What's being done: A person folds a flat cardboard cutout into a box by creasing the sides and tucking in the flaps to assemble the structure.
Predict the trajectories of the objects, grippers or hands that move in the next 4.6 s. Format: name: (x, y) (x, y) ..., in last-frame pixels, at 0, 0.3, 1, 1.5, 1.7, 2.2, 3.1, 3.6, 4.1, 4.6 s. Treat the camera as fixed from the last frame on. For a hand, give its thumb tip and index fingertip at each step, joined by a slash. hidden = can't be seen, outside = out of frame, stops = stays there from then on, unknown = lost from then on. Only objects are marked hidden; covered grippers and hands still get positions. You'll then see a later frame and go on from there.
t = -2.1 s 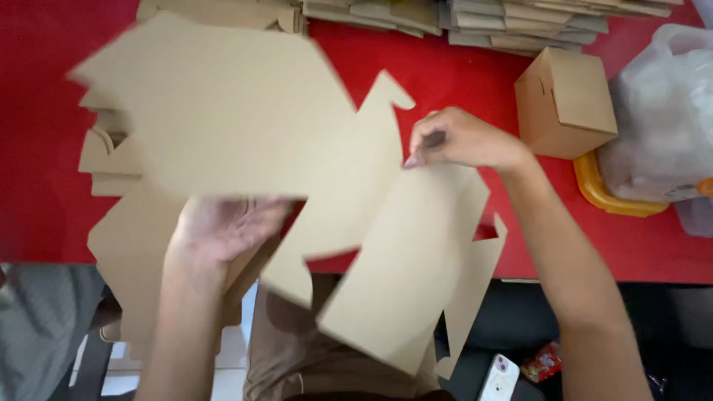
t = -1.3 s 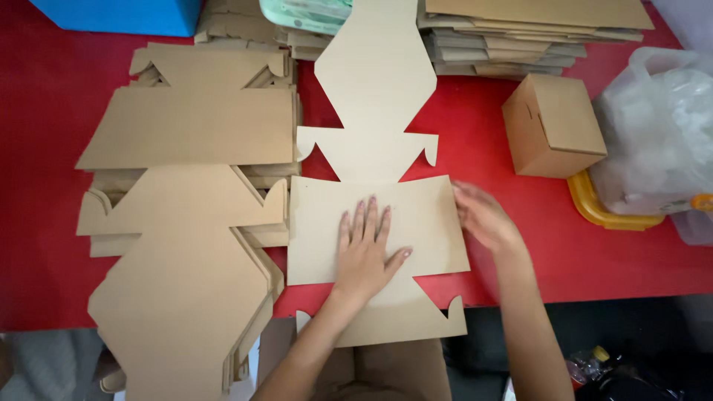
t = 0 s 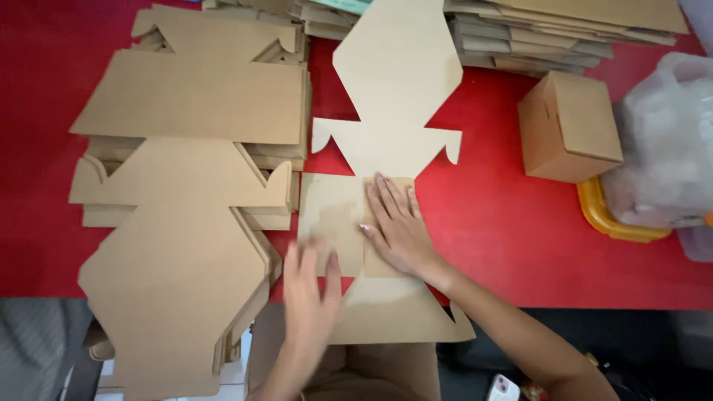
brown cardboard box cutout: (379, 206) (384, 210) (396, 226) (398, 240) (397, 247) (393, 224) (393, 209) (389, 205) (393, 209) (393, 202)
left hand: (330, 258)/(332, 238) (304, 326)/(294, 345) (320, 310)/(341, 323) (338, 317)/(323, 338) (357, 318)/(353, 297) (431, 261)/(417, 206) (360, 213)/(371, 193) (335, 318)/(344, 306) (359, 315)/(359, 283) (381, 325)/(361, 276)
right hand: (363, 223)/(370, 182) (379, 214)/(377, 180) (435, 269)/(438, 230) (499, 266)/(494, 253) (485, 277)/(480, 250) (404, 264)/(386, 237) (467, 325)/(458, 340) (412, 314)/(408, 307) (420, 324)/(414, 287) (416, 307)/(399, 280)

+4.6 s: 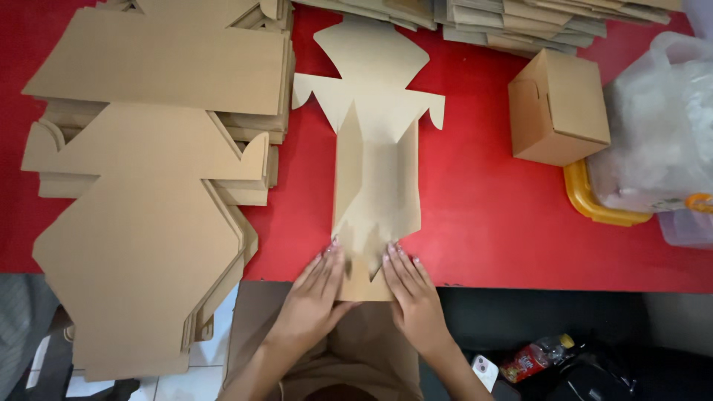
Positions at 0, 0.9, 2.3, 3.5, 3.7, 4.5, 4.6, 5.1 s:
brown cardboard box cutout: (377, 178) (375, 186) (374, 201) (369, 196) (369, 196) (370, 203) (367, 201) (375, 206)
left hand: (362, 303)/(342, 253) (339, 328)/(351, 281) (353, 147)/(334, 117) (394, 151)/(375, 115) (360, 131)/(338, 92) (325, 110)/(312, 105) (331, 103)/(310, 99) (336, 97)/(310, 103)
right hand: (398, 286)/(381, 257) (467, 264)/(456, 261) (405, 149)/(411, 135) (429, 115)/(384, 99) (398, 131)/(374, 107) (391, 114)/(363, 114) (433, 99)/(396, 98) (416, 98)/(419, 103)

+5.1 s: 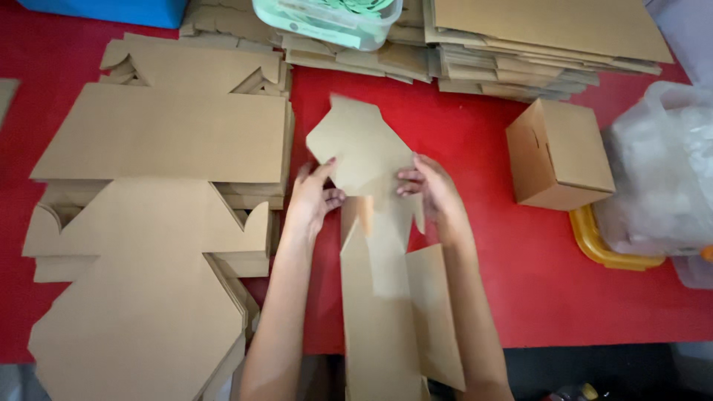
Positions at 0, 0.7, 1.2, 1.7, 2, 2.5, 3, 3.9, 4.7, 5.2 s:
brown cardboard box cutout: (379, 262) (390, 266) (376, 275) (376, 271) (377, 267) (378, 264) (382, 271) (359, 254) (360, 266) (361, 257)
left hand: (335, 159)/(310, 162) (358, 177)/(340, 149) (366, 184)/(375, 147) (389, 146)/(386, 126) (390, 152)/(381, 123) (398, 154)/(359, 114) (393, 161)/(351, 113) (308, 78)/(303, 53) (342, 308)/(349, 284) (405, 263)/(396, 277)
right hand: (415, 153)/(418, 155) (404, 161)/(428, 139) (372, 175)/(393, 141) (390, 167)/(391, 140) (395, 158)/(405, 131) (398, 111)/(409, 99) (385, 144)/(373, 126) (467, 298)/(463, 261) (410, 391)/(437, 370) outside/(422, 376)

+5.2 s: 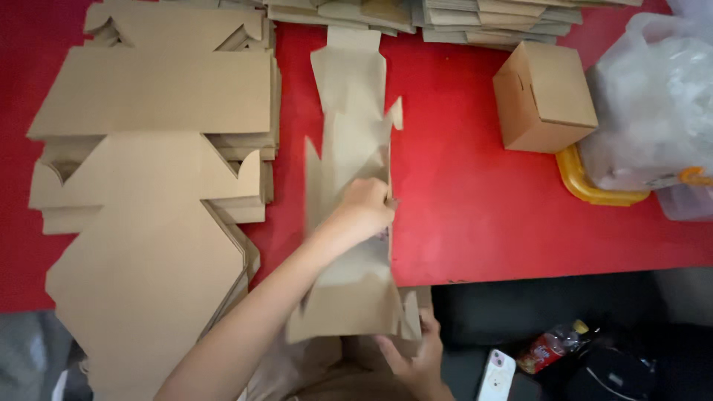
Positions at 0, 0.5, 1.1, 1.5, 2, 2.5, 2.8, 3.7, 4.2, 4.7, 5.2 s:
brown cardboard box cutout: (354, 200) (384, 194) (376, 189) (377, 191) (377, 185) (373, 178) (417, 170) (445, 201) (451, 205) (452, 204) (451, 210)
left hand: (396, 202)/(388, 217) (424, 217)/(406, 236) (416, 207)/(414, 245) (417, 207)/(420, 245) (416, 207)/(417, 237) (424, 209)/(408, 236) (419, 175)/(413, 180) (439, 212)/(433, 212) (456, 219)/(445, 218) (452, 220)/(447, 218) (451, 232)/(450, 233)
right hand: (387, 340)/(417, 308) (459, 257)/(452, 246) (446, 250)/(435, 242) (435, 251)/(439, 256) (444, 240)/(441, 251) (456, 229)/(447, 227) (510, 204)/(505, 206) (606, 235)/(621, 211) (533, 301)/(547, 303) (518, 292)/(515, 291) (537, 262)/(529, 270)

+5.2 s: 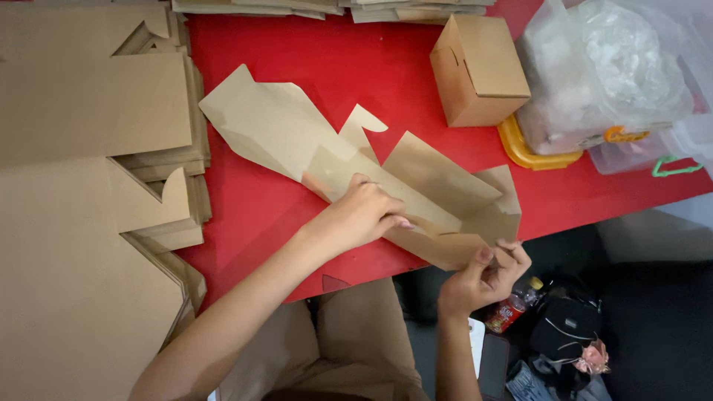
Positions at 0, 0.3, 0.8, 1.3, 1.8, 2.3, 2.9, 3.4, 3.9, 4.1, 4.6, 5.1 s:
brown cardboard box cutout: (401, 200) (400, 197) (392, 183) (377, 202) (386, 208) (390, 217) (384, 219) (382, 220) (379, 220) (379, 218) (375, 219) (332, 230)
left hand: (404, 222)/(404, 222) (402, 224)/(396, 227) (390, 233)/(387, 226) (403, 182)/(418, 162) (412, 183)/(408, 185) (415, 185)/(413, 190) (417, 188)/(415, 193) (422, 183)/(422, 186) (421, 181)/(419, 186) (419, 185)/(417, 192) (401, 176)/(406, 173) (293, 205)/(262, 189)
right hand: (487, 242)/(482, 250) (451, 227)/(451, 232) (433, 245)/(439, 224) (454, 206)/(442, 216) (454, 198)/(441, 196) (476, 195)/(462, 197) (460, 192)/(451, 191) (472, 194)/(464, 191) (451, 188)/(443, 184) (456, 188)/(447, 184) (429, 206)/(424, 191) (407, 259)/(384, 247)

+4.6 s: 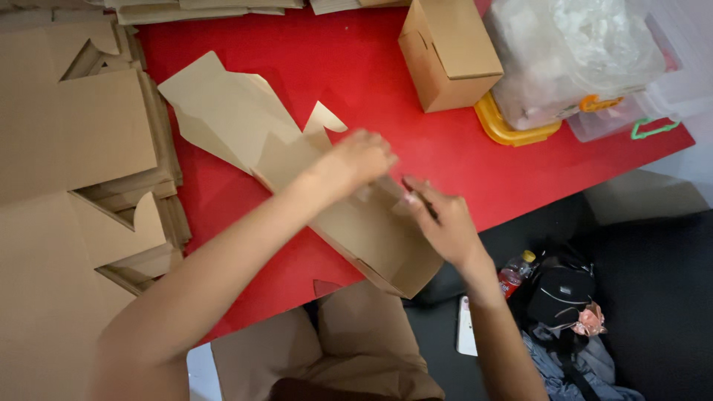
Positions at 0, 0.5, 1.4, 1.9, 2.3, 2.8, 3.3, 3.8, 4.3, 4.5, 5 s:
brown cardboard box cutout: (356, 217) (311, 236) (270, 242) (296, 235) (310, 242) (332, 255) (318, 258) (311, 260) (305, 261) (301, 268) (301, 269)
left hand: (379, 170)/(383, 165) (262, 219)/(231, 205) (266, 319)/(276, 319) (244, 287)/(240, 309) (265, 274)/(264, 285) (310, 257)/(309, 262) (310, 239)/(306, 227) (317, 252)/(303, 238) (320, 261)/(295, 219) (295, 231)/(284, 234) (299, 217)/(299, 214)
right hand: (407, 199)/(400, 184) (389, 256)/(367, 245) (361, 178)/(361, 186) (405, 192)/(409, 203) (366, 226)/(365, 236) (354, 244)/(354, 248) (365, 235)/(377, 232) (335, 222)/(352, 230) (330, 209)/(332, 215) (327, 219)/(328, 223) (315, 230)/(313, 228)

